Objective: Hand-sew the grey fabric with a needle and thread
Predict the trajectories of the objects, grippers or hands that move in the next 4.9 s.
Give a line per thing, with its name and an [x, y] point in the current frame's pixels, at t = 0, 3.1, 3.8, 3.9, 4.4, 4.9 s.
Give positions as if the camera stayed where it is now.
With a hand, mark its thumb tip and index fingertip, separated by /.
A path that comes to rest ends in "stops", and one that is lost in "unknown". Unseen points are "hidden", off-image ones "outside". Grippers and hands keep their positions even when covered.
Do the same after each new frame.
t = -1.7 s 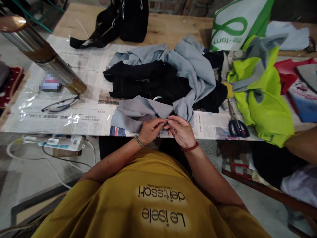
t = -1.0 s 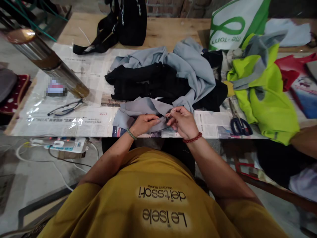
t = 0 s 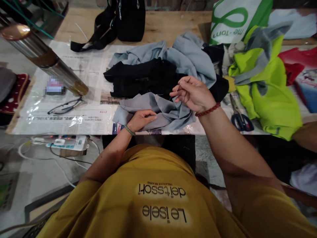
sewing needle with thread: [175, 89] hidden hidden hidden [159, 114] [159, 112]
right hand: [178, 80]/[181, 82] [254, 2]/[255, 1] [161, 109]/[158, 112] [161, 111]/[158, 114] [162, 113]/[159, 117] [162, 110]/[159, 113]

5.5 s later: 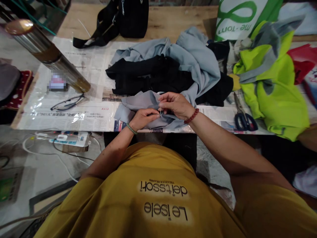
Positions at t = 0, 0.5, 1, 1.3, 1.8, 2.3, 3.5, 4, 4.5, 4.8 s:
left hand: [160, 116]/[160, 116] [159, 115]/[159, 115] [158, 113]/[158, 114] stops
right hand: [158, 106]/[159, 100] [158, 104]/[161, 102] [157, 106]/[160, 103] [157, 108]/[159, 106] [156, 110]/[158, 104] [171, 109]/[167, 107] [170, 119]/[167, 115] [161, 115]/[156, 112] [161, 115]/[154, 114] [161, 110]/[158, 109]

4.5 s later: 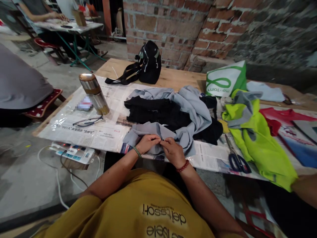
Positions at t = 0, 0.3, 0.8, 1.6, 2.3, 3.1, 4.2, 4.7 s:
sewing needle with thread: [164, 140] [164, 140] [173, 136] [183, 111] [198, 92] [214, 82] [163, 147] [163, 146]
right hand: [164, 144]/[158, 143] [166, 140]/[163, 139] [173, 133]/[173, 134] [186, 105]/[186, 108] [202, 90]/[200, 89] [218, 79]/[217, 77] [165, 150]/[163, 153] [164, 148]/[162, 151]

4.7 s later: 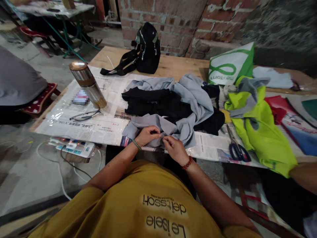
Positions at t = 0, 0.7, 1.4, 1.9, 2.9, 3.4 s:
sewing needle with thread: [162, 138] [162, 135] [162, 133] [162, 129] [167, 120] [177, 107]
right hand: [164, 140]/[162, 143] [163, 137]/[160, 138] [164, 137]/[162, 134] [163, 129]/[161, 130] [167, 116]/[170, 118] [179, 102]/[182, 105]

